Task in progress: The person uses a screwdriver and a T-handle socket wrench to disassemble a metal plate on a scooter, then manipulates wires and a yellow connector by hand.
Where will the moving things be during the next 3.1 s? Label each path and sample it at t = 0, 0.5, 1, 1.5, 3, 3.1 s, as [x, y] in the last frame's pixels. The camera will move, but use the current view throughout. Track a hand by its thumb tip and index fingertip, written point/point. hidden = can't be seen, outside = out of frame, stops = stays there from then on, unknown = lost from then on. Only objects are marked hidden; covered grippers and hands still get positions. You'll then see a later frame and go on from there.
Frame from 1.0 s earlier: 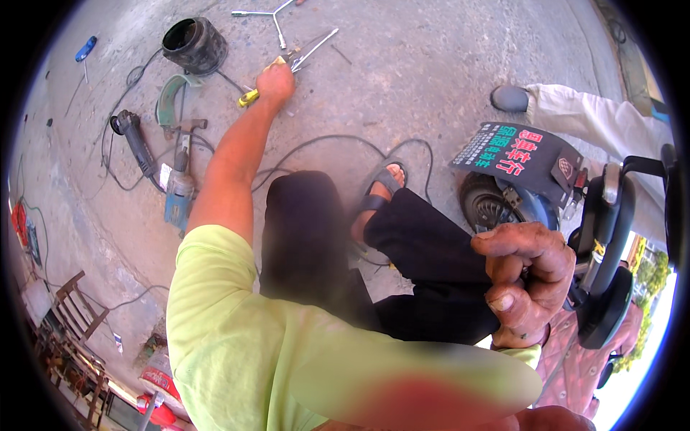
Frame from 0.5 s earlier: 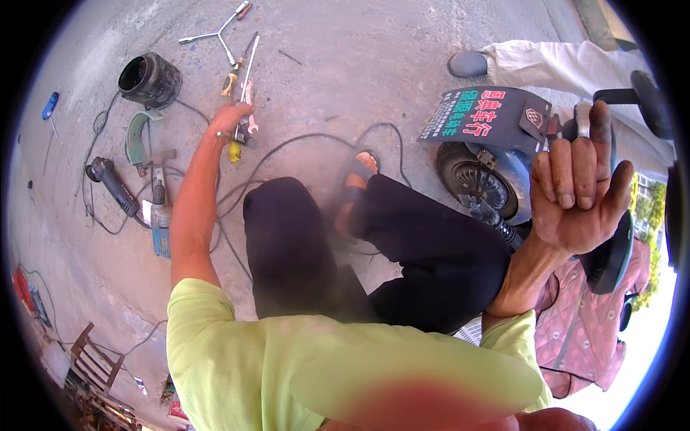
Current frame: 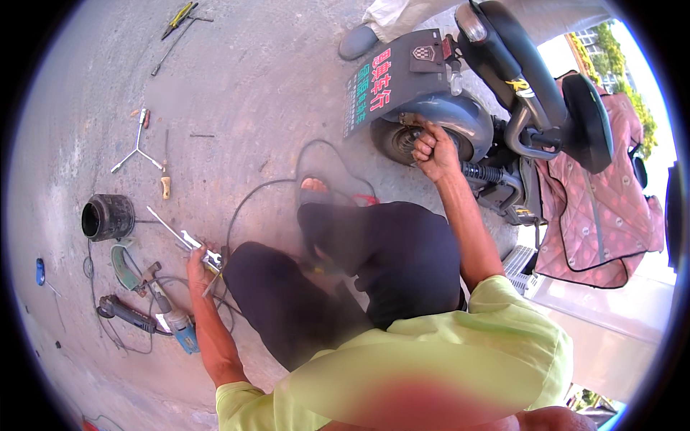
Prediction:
bunch of hand tools (yellow-handled screwdriver and wrenches): [202, 252] [208, 266] stops
left hand: [204, 247]/[205, 241] [211, 260]/[215, 261] stops
right hand: [426, 127]/[414, 122] [338, 136]/[330, 141] [279, 165]/[284, 165] [312, 142]/[315, 145] [260, 148]/[267, 144] [253, 153]/[259, 149]

